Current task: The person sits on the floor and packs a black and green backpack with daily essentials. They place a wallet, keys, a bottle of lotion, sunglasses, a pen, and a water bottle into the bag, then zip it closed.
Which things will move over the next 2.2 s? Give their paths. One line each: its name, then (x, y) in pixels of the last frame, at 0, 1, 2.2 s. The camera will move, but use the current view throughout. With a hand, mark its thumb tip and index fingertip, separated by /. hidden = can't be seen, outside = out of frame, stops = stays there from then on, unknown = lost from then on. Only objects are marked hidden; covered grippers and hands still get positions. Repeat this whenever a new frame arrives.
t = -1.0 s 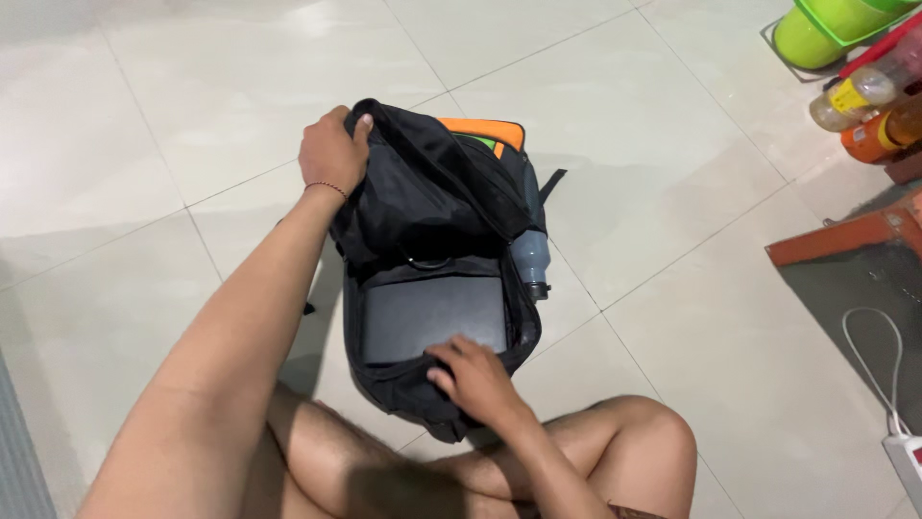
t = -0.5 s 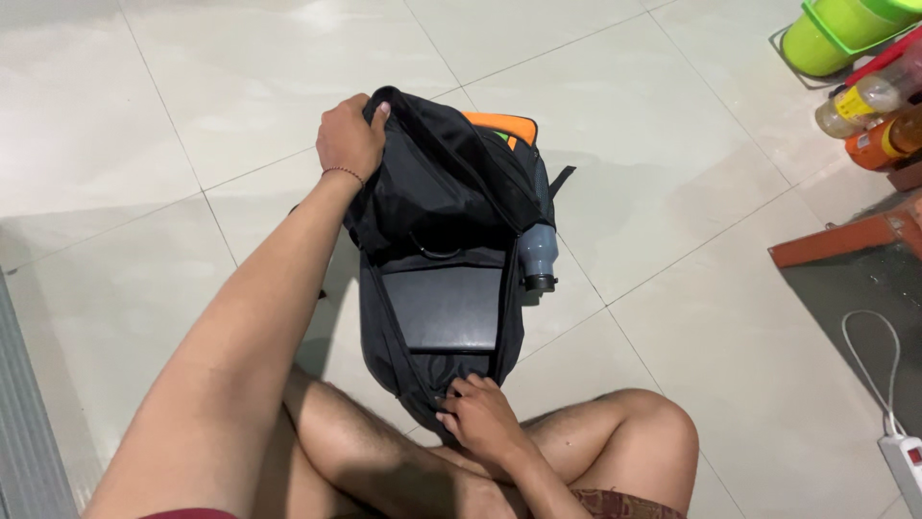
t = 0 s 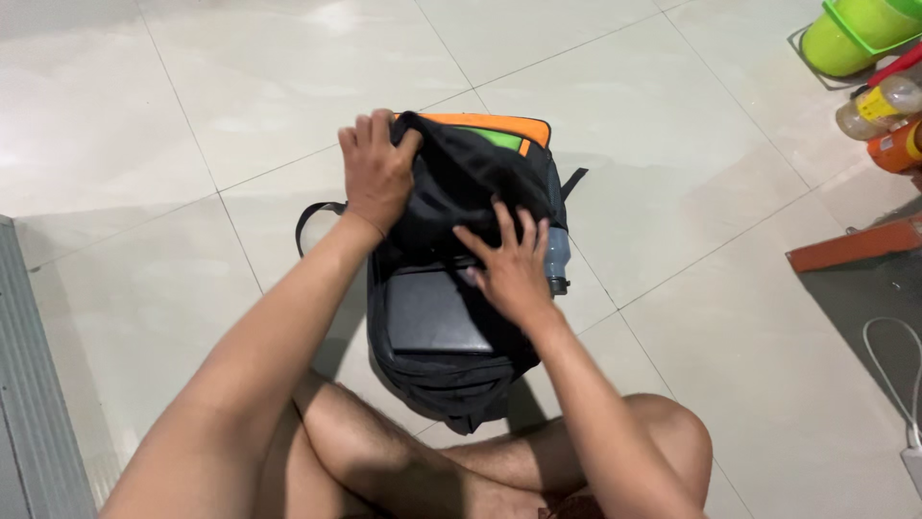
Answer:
left hand: (403, 149)/(411, 128) (410, 219)/(425, 162) (385, 278)/(407, 257)
right hand: (470, 271)/(458, 227) (538, 220)/(519, 181) (574, 280)/(572, 273)

